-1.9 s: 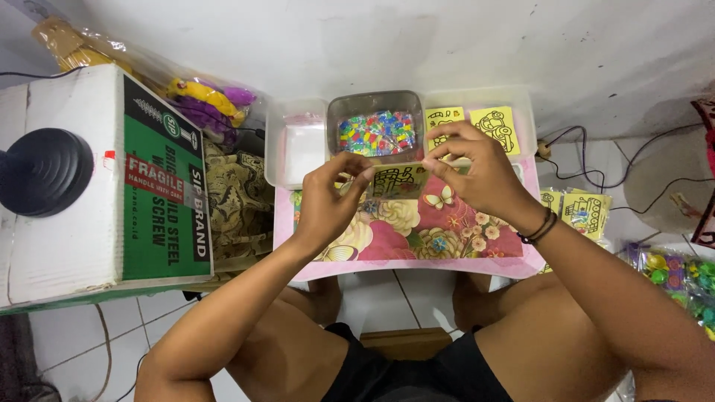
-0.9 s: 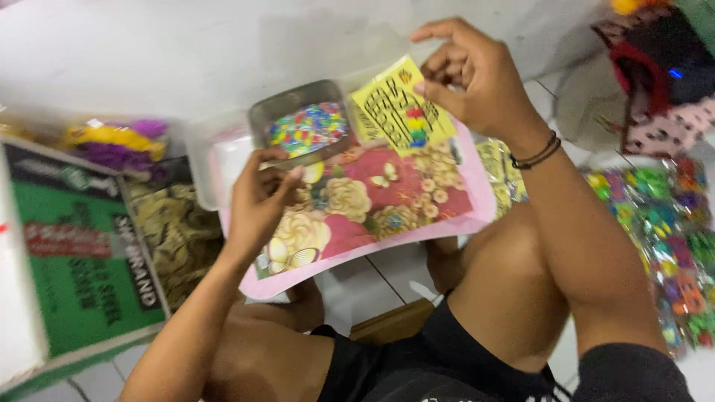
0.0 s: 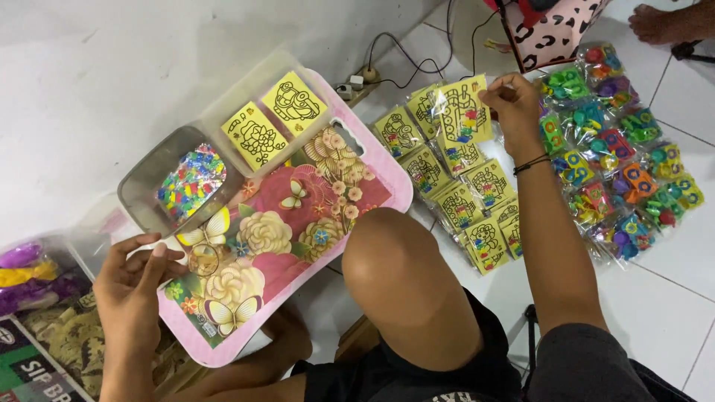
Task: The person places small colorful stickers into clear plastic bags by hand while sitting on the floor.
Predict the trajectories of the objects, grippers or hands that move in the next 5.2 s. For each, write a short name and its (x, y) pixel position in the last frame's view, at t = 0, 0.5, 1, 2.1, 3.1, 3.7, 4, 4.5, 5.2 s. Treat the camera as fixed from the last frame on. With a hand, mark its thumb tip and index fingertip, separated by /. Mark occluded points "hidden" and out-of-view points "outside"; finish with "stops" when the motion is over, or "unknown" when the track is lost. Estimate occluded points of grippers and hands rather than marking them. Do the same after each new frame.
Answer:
bagged yellow tank picture card: (464, 111) (445, 133) (410, 128) (422, 114) stops
clear plastic bag: hidden hidden hidden hidden (152, 231) (152, 231) (124, 237) (67, 237) (165, 237)
left hand: (159, 250)/(155, 238) (163, 253)/(160, 242) (164, 256)/(160, 246) (196, 266)/(196, 255) (188, 326)/(191, 312) (194, 316)/(195, 304) (185, 316)/(189, 303) (126, 304)/(136, 285) (151, 272)/(161, 248)
right hand: (483, 96)/(491, 92) (461, 118)/(467, 115) (424, 113)/(428, 108) (380, 47)/(376, 39) (161, 207)/(157, 210) (146, 215)/(150, 221) (121, 224)/(122, 227) (38, 209)/(51, 205) (206, 237)/(200, 245)

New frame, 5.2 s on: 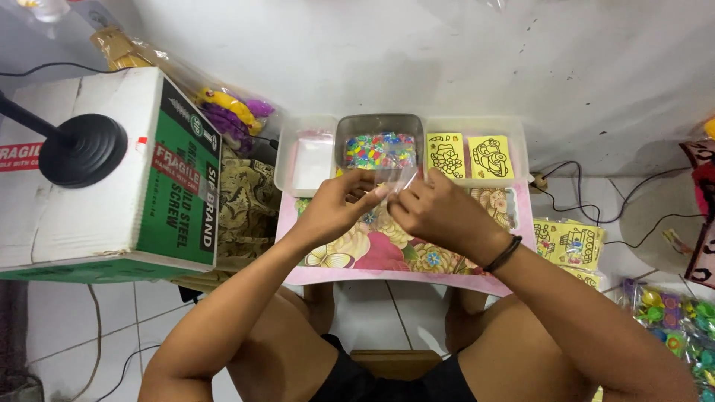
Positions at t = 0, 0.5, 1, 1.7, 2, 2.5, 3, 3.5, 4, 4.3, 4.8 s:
clear plastic bag: (395, 179) (401, 187) (409, 188) (398, 188) (396, 190) (417, 184) (414, 193) (406, 200) (404, 196) stops
yellow car picture card: (490, 157) (490, 157) (490, 157) (490, 157) (490, 157) (490, 157) (490, 157) (490, 157) (490, 157) (497, 149) (510, 137)
left hand: (383, 193)/(380, 182) (375, 189)/(390, 192) (391, 206)/(398, 192) (383, 206)/(376, 197) (382, 208)/(379, 195) (390, 192)/(381, 162) (395, 200)/(390, 198) (388, 202)/(374, 192) (379, 200)/(366, 191) stops
right hand: (409, 199)/(402, 200) (414, 190)/(426, 164) (423, 190)/(427, 187) (421, 179)/(423, 159) (412, 200)/(403, 179) (421, 196)/(415, 190) (441, 182)/(438, 189) (478, 165)/(480, 166) (487, 163)/(489, 168) (500, 170)/(495, 161) (535, 147)/(530, 130)

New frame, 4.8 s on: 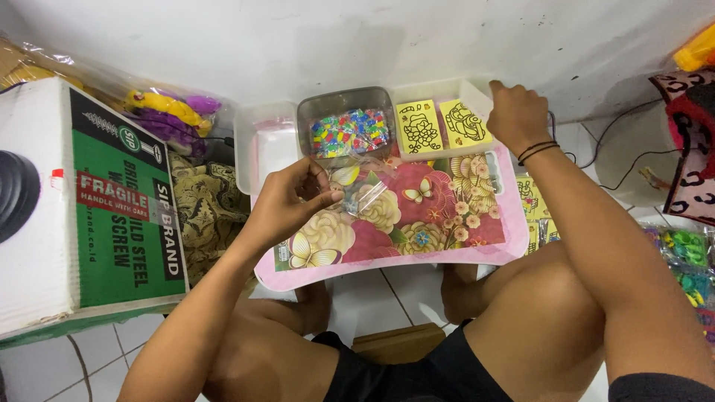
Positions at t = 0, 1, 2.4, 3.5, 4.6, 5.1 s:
clear plastic bag: (366, 192) (357, 202) (365, 197) (371, 191) (339, 157) (287, 139)
yellow car picture card: (476, 100) (303, 141) (280, 199) (287, 239) (264, 178) (174, 156)
left hand: (340, 199)/(325, 191) (339, 201)/(324, 191) (355, 190)/(347, 188) (374, 187)/(362, 178) (298, 169)/(306, 161) (246, 158)/(255, 150)
right hand: (502, 108)/(495, 90) (427, 125)/(433, 83) (402, 155)/(394, 128) (392, 189)/(375, 172) (389, 130)/(393, 140) (354, 131)/(347, 129)

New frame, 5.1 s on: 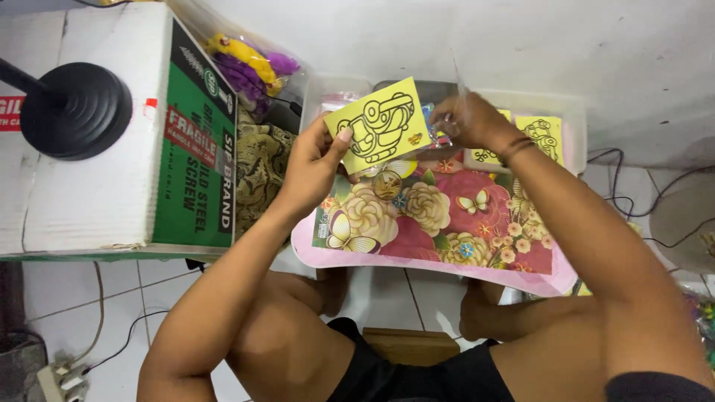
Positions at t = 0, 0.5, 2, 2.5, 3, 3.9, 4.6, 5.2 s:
clear plastic bag: (393, 123) (383, 120) (444, 171) (451, 171) (451, 174) (469, 186) (476, 194) (466, 189)
yellow car picture card: (378, 125) (371, 123) (429, 171) (435, 171) (435, 173) (459, 187) (464, 195) (453, 187)
strip of small colorful stickers: hidden hidden (529, 158) (516, 172) (509, 181) (467, 195) (457, 182) (437, 170)
left hand: (347, 132)/(356, 126) (339, 127)/(349, 121) (400, 164)/(408, 159) (419, 172)/(417, 159) (423, 175)/(419, 154) (426, 195)/(425, 183) (443, 201)/(442, 192) (431, 180)/(432, 184)
right hand: (440, 130)/(433, 125) (406, 116)/(407, 112) (550, 162)/(538, 145) (536, 169)/(524, 162) (529, 174)/(519, 174) (479, 193)/(478, 170) (487, 185)/(483, 173) (474, 169)/(481, 162)

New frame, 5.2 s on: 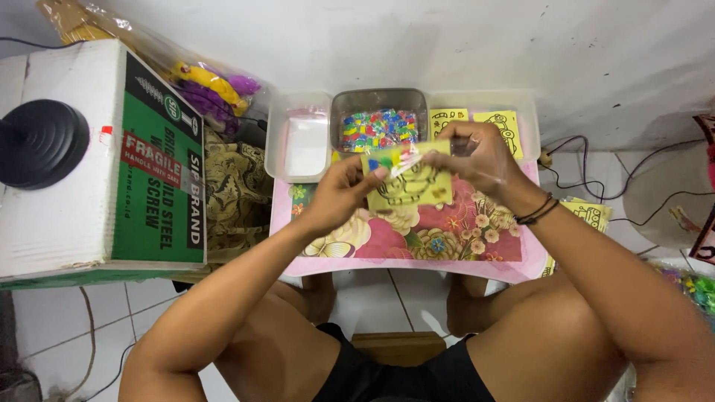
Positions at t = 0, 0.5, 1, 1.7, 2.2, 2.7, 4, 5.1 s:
clear plastic bag: (420, 175) (366, 132) (364, 137) (354, 149) (353, 145) (355, 142) (412, 154) (393, 152)
yellow car picture card: (408, 175) (352, 136) (351, 140) (342, 152) (337, 149) (341, 147) (403, 156) (385, 155)
strip of small colorful stickers: (391, 161) (332, 128) (334, 130) (325, 140) (320, 137) (325, 133) (382, 144) (364, 146)
left hand: (385, 170)/(389, 175) (327, 138)/(335, 138) (323, 141)/(333, 137) (318, 151)/(326, 153) (312, 149)/(321, 152) (317, 144)/(324, 148) (374, 149)/(383, 149) (372, 172)/(365, 149)
right hand: (424, 156)/(432, 149) (416, 187)/(408, 172) (357, 201)/(374, 195) (356, 199)/(362, 196) (370, 169)/(376, 165) (446, 115)/(447, 113) (429, 155)/(462, 163) (427, 155)/(418, 152)

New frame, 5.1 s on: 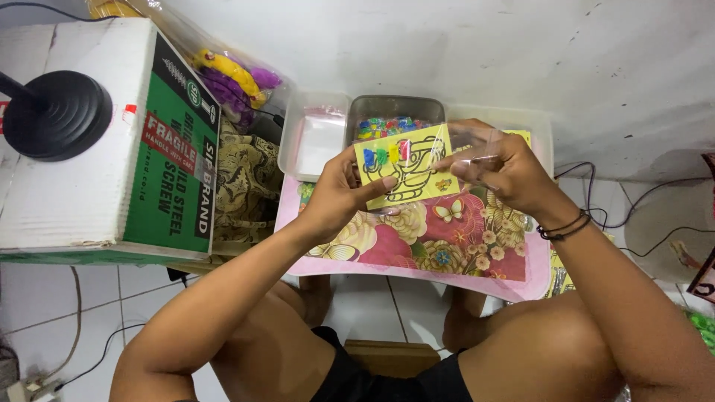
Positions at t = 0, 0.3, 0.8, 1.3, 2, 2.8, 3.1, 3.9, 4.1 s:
clear plastic bag: (416, 164) (413, 160) (395, 140) (426, 133) (437, 175) (423, 174) (426, 176) (436, 191) (440, 190)
yellow car picture card: (407, 166) (403, 161) (388, 144) (422, 141) (439, 188) (423, 177) (426, 177) (436, 191) (440, 190)
strip of small colorful stickers: (387, 155) (383, 150) (368, 139) (404, 151) (438, 204) (417, 192) (424, 192) (438, 211) (440, 212)
left hand: (392, 182)/(385, 158) (388, 174)/(383, 154) (376, 158)/(368, 138) (402, 180)/(389, 144) (401, 164)/(386, 142) (400, 161)/(403, 151) (398, 164)/(402, 147) (401, 163)/(404, 161) (406, 176)/(396, 148)
right hand: (451, 171)/(441, 166) (514, 127)/(433, 164) (492, 113)/(481, 107) (476, 133)/(511, 67) (473, 158)/(484, 124) (463, 163)/(464, 152) (463, 159)/(465, 156) (468, 155)/(469, 165) (471, 153)/(469, 159)

